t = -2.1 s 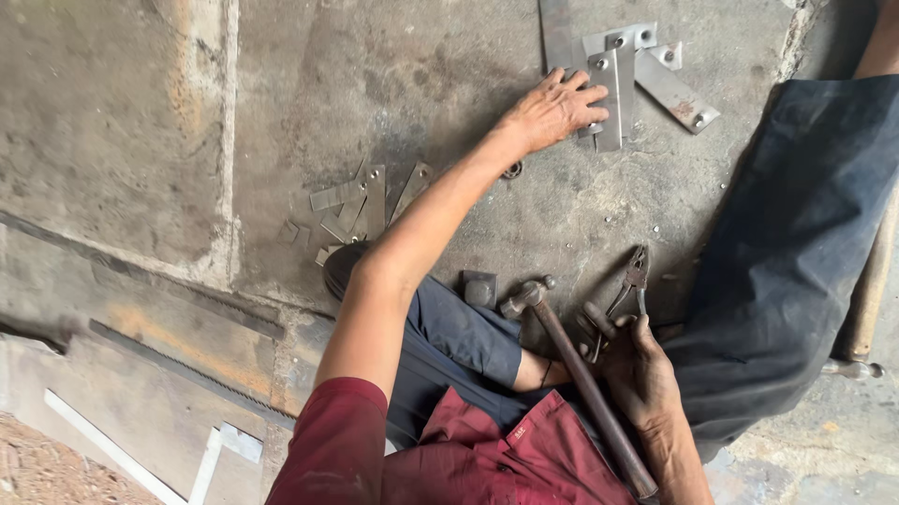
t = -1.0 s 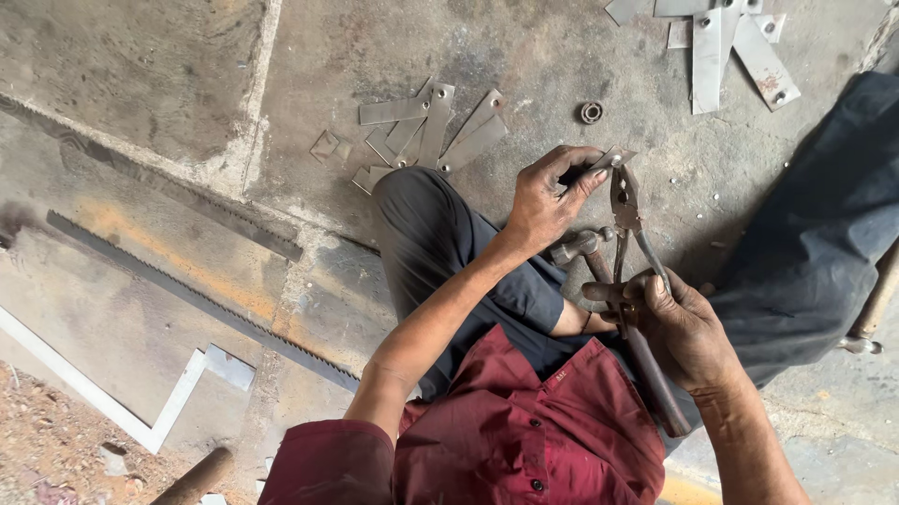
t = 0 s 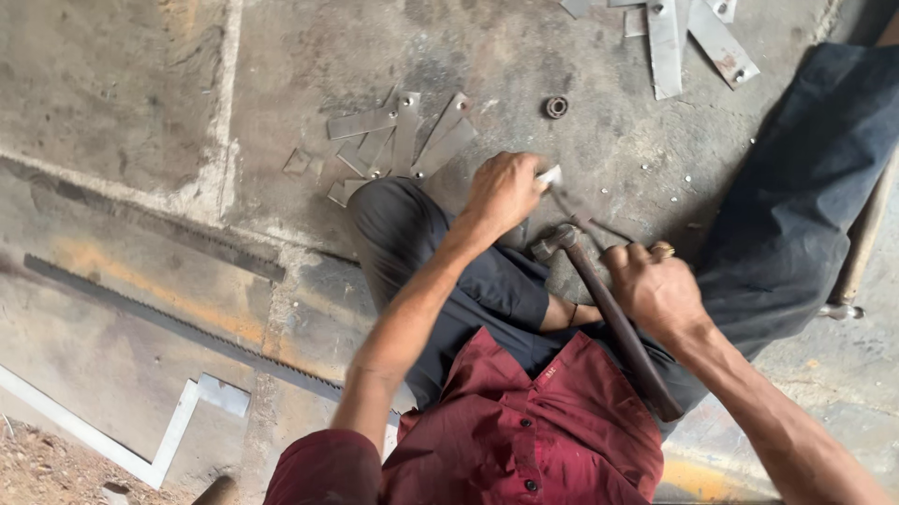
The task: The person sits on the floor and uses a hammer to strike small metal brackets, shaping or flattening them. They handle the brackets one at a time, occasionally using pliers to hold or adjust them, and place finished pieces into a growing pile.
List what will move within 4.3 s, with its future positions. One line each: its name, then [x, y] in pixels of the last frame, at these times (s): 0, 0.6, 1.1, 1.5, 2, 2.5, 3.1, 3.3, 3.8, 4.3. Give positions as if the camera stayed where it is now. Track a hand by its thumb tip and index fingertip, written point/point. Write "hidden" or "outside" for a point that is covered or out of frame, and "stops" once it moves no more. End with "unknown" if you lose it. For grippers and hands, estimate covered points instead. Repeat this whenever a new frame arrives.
metal pliers: [590, 227] [720, 233] [661, 238] [643, 237] [642, 222] [644, 221] [642, 224] [626, 251] [640, 239] [691, 243]
flat metal bracket: [545, 178] [464, 122] [464, 122] [464, 122] [464, 122] [464, 122] [464, 122] [464, 122] [464, 122] hidden
flat metal bracket: [664, 49] [664, 49] [619, 91] [597, 188] [574, 189] [586, 192] [584, 194] [571, 216] hidden hidden
left hand: [537, 186]/[545, 177] [658, 82]/[631, 34] [628, 112]/[616, 90] [589, 207]/[591, 185] [566, 207]/[562, 189] [577, 209]/[576, 189] [575, 210]/[571, 191] [558, 218]/[565, 203] [469, 151]/[471, 140] [479, 115]/[457, 91]
right hand: [610, 260]/[624, 263] [722, 259]/[697, 259] [653, 276]/[651, 275] [647, 286]/[659, 264] [663, 279]/[667, 258] [671, 273]/[668, 255] [669, 284]/[664, 256] [636, 291]/[650, 291] [653, 279]/[656, 286] [703, 267]/[673, 271]

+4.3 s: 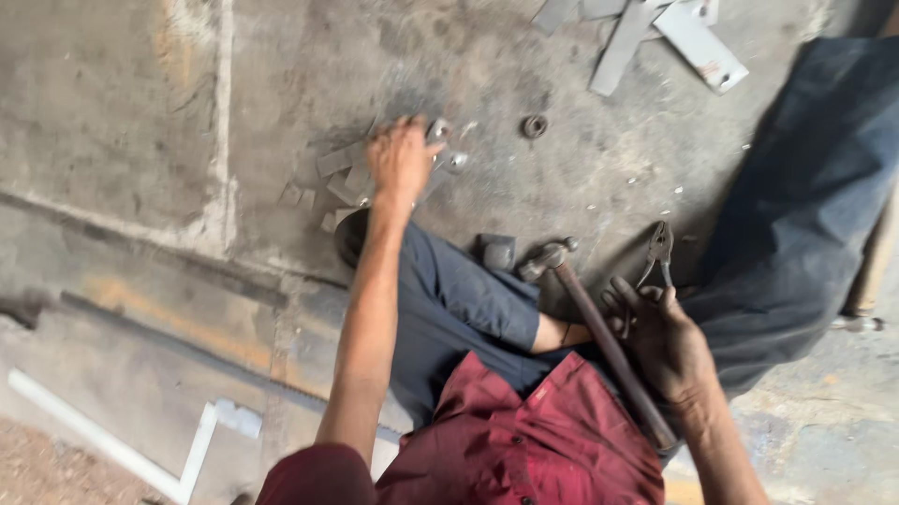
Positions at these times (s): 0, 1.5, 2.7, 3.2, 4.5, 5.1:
metal pliers: [659, 260] [666, 266] [559, 227] [564, 206] [584, 253] [682, 257]
flat metal bracket: [620, 49] outside [470, 198] [482, 195] [503, 180] [431, 169]
flat metal bracket: [700, 48] [700, 48] [700, 48] [700, 48] [700, 48] [709, 66]
left hand: [442, 144]/[420, 122] outside [463, 211]/[465, 198] [467, 209]/[471, 196] [461, 192]/[473, 183] [717, 61]/[744, 39]
right hand: [673, 284]/[643, 289] [661, 259]/[646, 251] [567, 271]/[576, 265] [582, 249]/[591, 243] [607, 305]/[598, 320] [687, 290]/[661, 288]

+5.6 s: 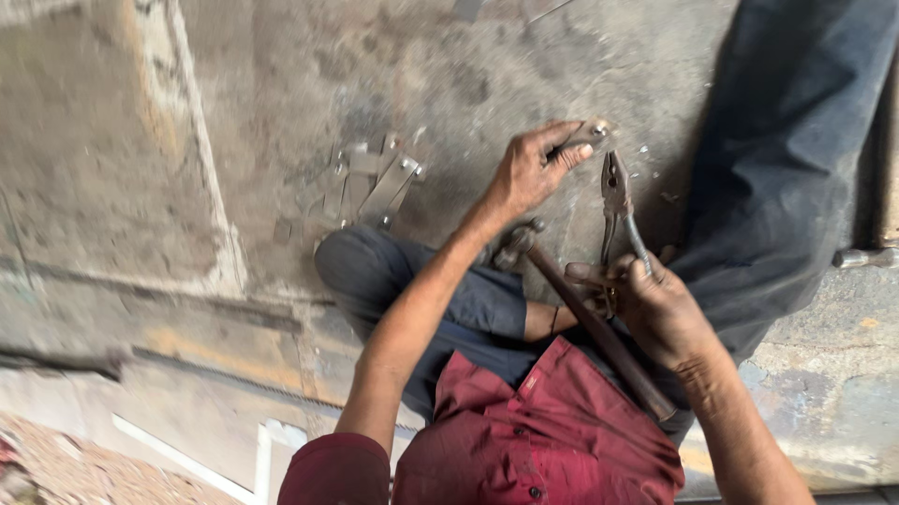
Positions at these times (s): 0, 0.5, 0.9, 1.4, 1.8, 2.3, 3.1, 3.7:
metal pliers: [618, 210] [553, 247] [564, 247] [618, 259] [596, 244] [673, 266] [624, 242] [549, 267]
flat metal bracket: [580, 136] [547, 159] [544, 166] [561, 192] [542, 172] hidden hidden [371, 220]
flat metal bracket: [568, 6] [568, 6] [568, 6] [568, 6] [568, 6] [568, 6] [554, 133] [516, 207]
left hand: [586, 152]/[587, 128] [540, 185]/[544, 169] [536, 188]/[542, 176] [540, 191]/[566, 192] [529, 178]/[546, 156] [450, 150]/[425, 109] [544, 131]/[545, 116] [514, 213]/[511, 197]
right hand: [636, 259]/[614, 271] [604, 300]/[576, 313] [622, 288]/[593, 311] [675, 305]/[665, 327] [616, 303]/[627, 294] [693, 319]/[668, 321] [613, 299]/[605, 286] [585, 318]/[577, 330]

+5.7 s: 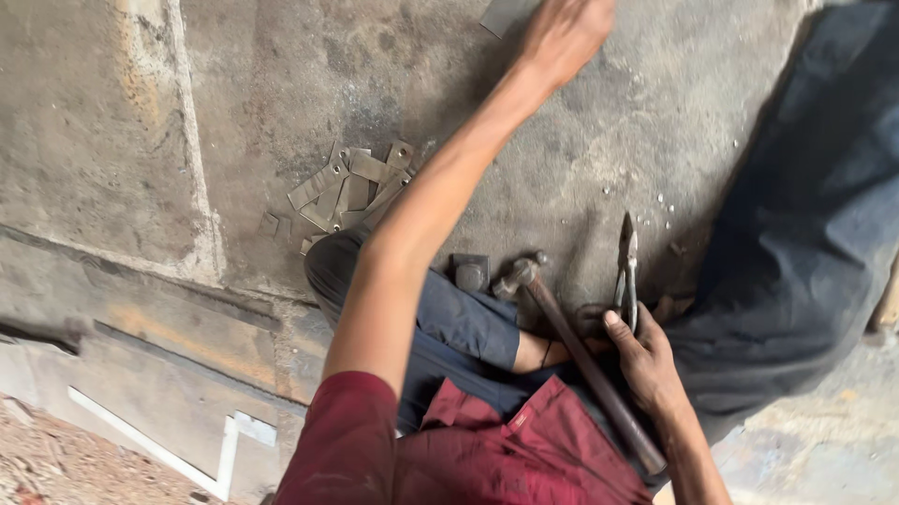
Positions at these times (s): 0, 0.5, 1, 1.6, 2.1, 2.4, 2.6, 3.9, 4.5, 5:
metal pliers: [628, 269] [540, 354] [506, 401] [602, 377] [627, 361] [648, 343] [650, 321] [528, 413] [553, 438] [547, 426]
flat metal bracket: hidden [561, 263] [545, 238] [559, 243] [432, 197] hidden hidden [424, 209] stops
flat metal bracket: [503, 14] [503, 14] [503, 14] [503, 14] [503, 14] [503, 14] [504, 44] [517, 300] [534, 279] [541, 295]
left hand: [588, 21]/[601, 8] [578, 240]/[576, 198] [554, 242]/[563, 219] [540, 227]/[588, 234] [446, 177]/[435, 146] outside unknown
right hand: [608, 317]/[599, 314] [610, 355]/[587, 336] [628, 373]/[590, 349] [674, 357]/[662, 377] [645, 376]/[644, 352] [666, 364]/[629, 352] [637, 374]/[624, 364] [690, 392]/[676, 410] [634, 399]/[609, 380] [647, 386]/[643, 398]

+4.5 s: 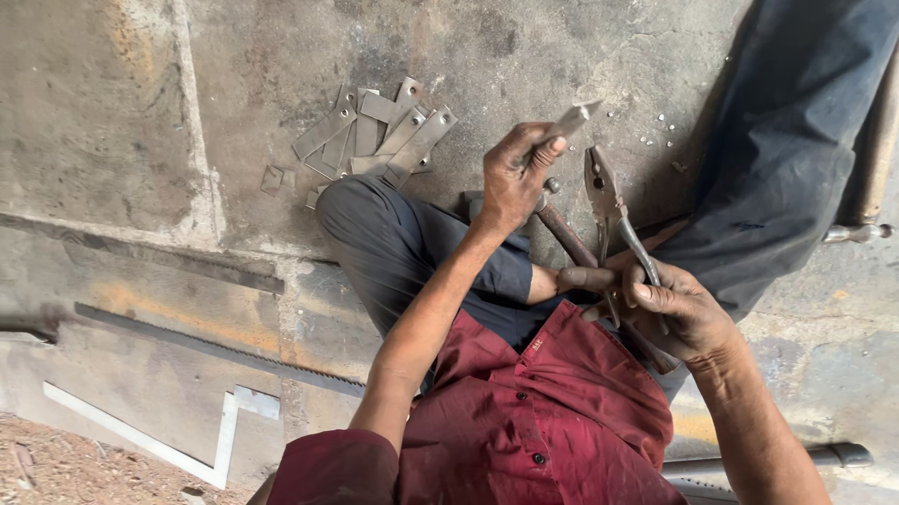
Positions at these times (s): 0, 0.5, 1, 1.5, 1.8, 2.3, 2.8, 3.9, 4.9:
metal pliers: [612, 217] [612, 202] [620, 232] [735, 288] [843, 282] [806, 319] stops
ball-peen hammer with dark handle: [597, 278] [597, 278] [597, 278] [597, 278] [597, 278] [560, 266] [545, 155] [624, 50] [513, 51]
flat metal bracket: [569, 122] [577, 137] [487, 102] [406, 167] [417, 163] [437, 162] [450, 108] [462, 73] [462, 74]
left hand: [557, 148]/[561, 139] [568, 161]/[570, 147] [465, 114]/[463, 108] [395, 152]/[391, 142] [406, 157]/[400, 132] [436, 162]/[432, 147] [469, 144]/[447, 138] [470, 109]/[455, 111] [478, 108]/[462, 111]
right hand: [638, 282]/[612, 275] [650, 266]/[645, 282] [619, 268]/[611, 267] [755, 281]/[741, 275] [834, 303]/[863, 309] [527, 268]/[536, 233] [531, 186]/[543, 136] [512, 81]/[520, 35] [506, 108]/[505, 65]

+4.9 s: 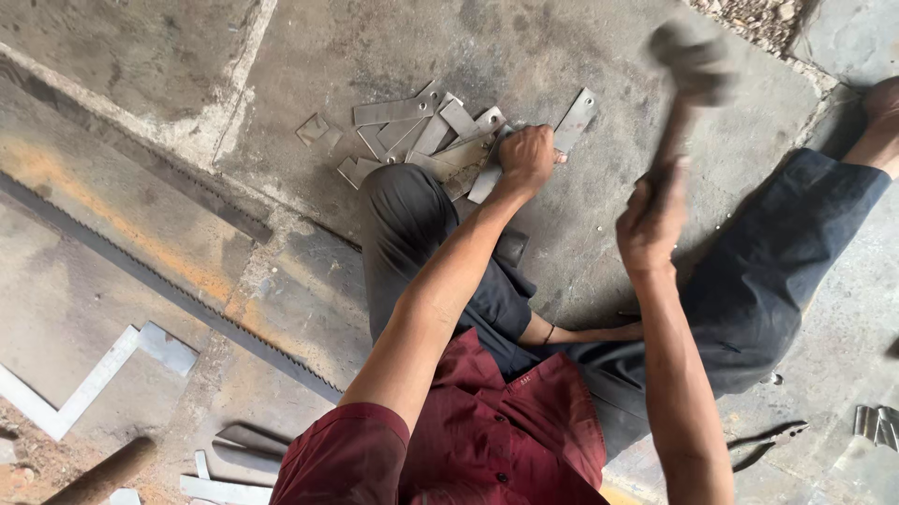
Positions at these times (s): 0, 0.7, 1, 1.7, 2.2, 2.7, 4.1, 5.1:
ball-peen hammer with dark handle: [671, 140] [621, 152] [620, 157] [629, 341] [625, 308] [656, 197] [620, 365] [601, 383]
small dark metal block: [511, 245] [511, 245] [511, 245] [501, 245] [553, 196] [573, 146] [583, 195] [545, 282]
flat metal bracket: [573, 122] [570, 121] [570, 125] [594, 125] [594, 125] [594, 125] [594, 125] [573, 157]
left hand: [557, 154]/[541, 148] [550, 148]/[543, 145] [558, 156]/[546, 149] [500, 273]/[509, 242] [547, 217]/[560, 180] [574, 167]/[565, 123] [576, 214]/[586, 173] [552, 183]/[556, 157]
right hand: [642, 181]/[674, 150] [622, 177]/[633, 142] [623, 190]/[632, 161] [637, 316]/[630, 295] [614, 314]/[631, 299] [646, 235]/[671, 211] [644, 289]/[656, 268] [578, 362]/[613, 325]

